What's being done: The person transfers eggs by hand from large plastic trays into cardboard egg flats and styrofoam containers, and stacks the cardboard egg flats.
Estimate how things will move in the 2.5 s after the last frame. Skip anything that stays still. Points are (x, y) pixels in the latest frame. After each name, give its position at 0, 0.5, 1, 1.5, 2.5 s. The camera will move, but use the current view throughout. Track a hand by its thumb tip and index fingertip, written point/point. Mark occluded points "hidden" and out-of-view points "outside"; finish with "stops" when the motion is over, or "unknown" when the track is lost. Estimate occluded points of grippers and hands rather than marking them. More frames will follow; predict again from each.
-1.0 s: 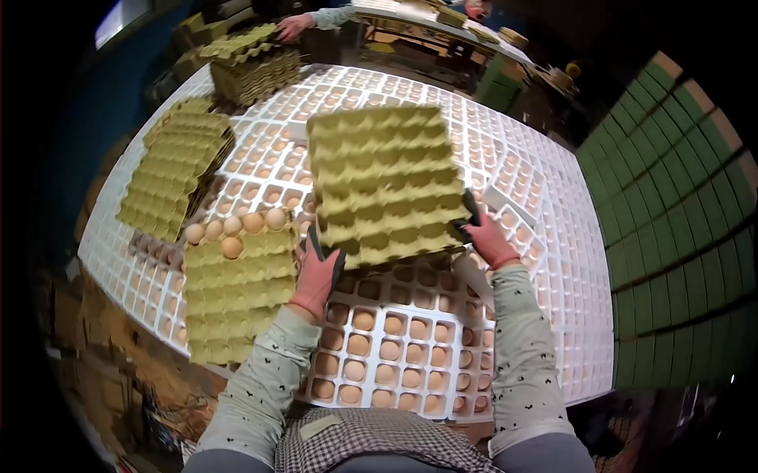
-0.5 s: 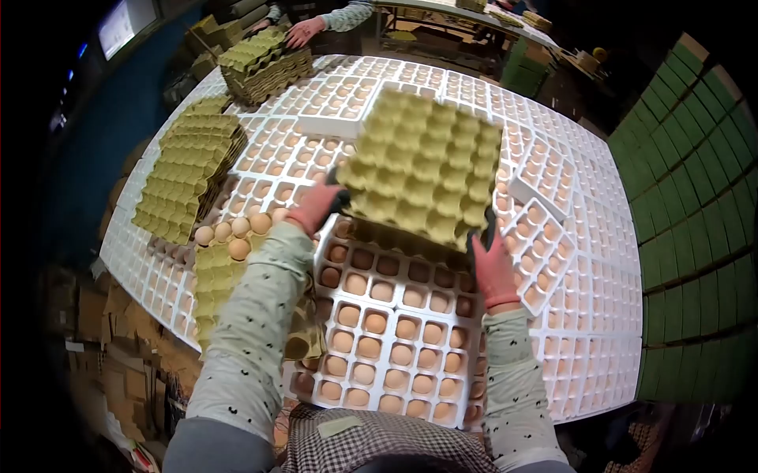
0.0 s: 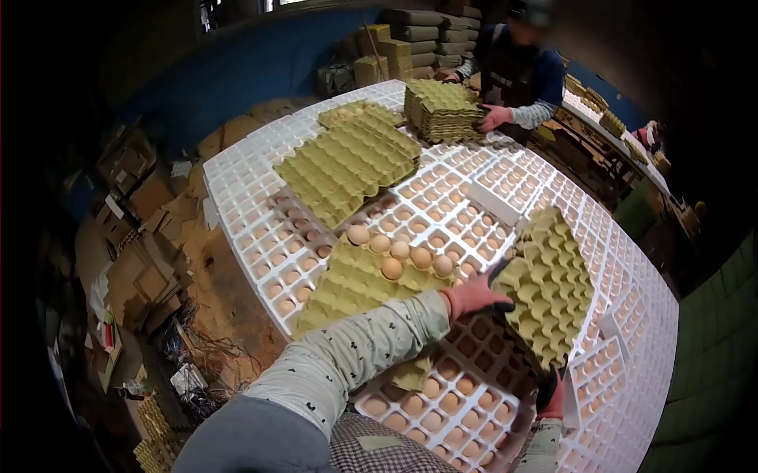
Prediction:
thin bunch of green cardboard egg flats: (545, 287) (382, 128) (316, 111) (339, 122) hidden
low stack of green cardboard egg flats: (348, 167) (348, 167) (348, 167) (348, 167) (336, 196)
tall stack of green cardboard egg flats: (443, 110) (443, 110) hidden hidden (341, 107)
left hand: (507, 300)/(504, 262) (285, 132)/(307, 114) (265, 119)/(277, 112) (296, 122)/(305, 124) (285, 121)/(296, 123)
right hand: (547, 375)/(556, 358) (444, 272)/(457, 257) (332, 165)/(347, 160) (349, 175)/(354, 158) (354, 147)/(377, 133)

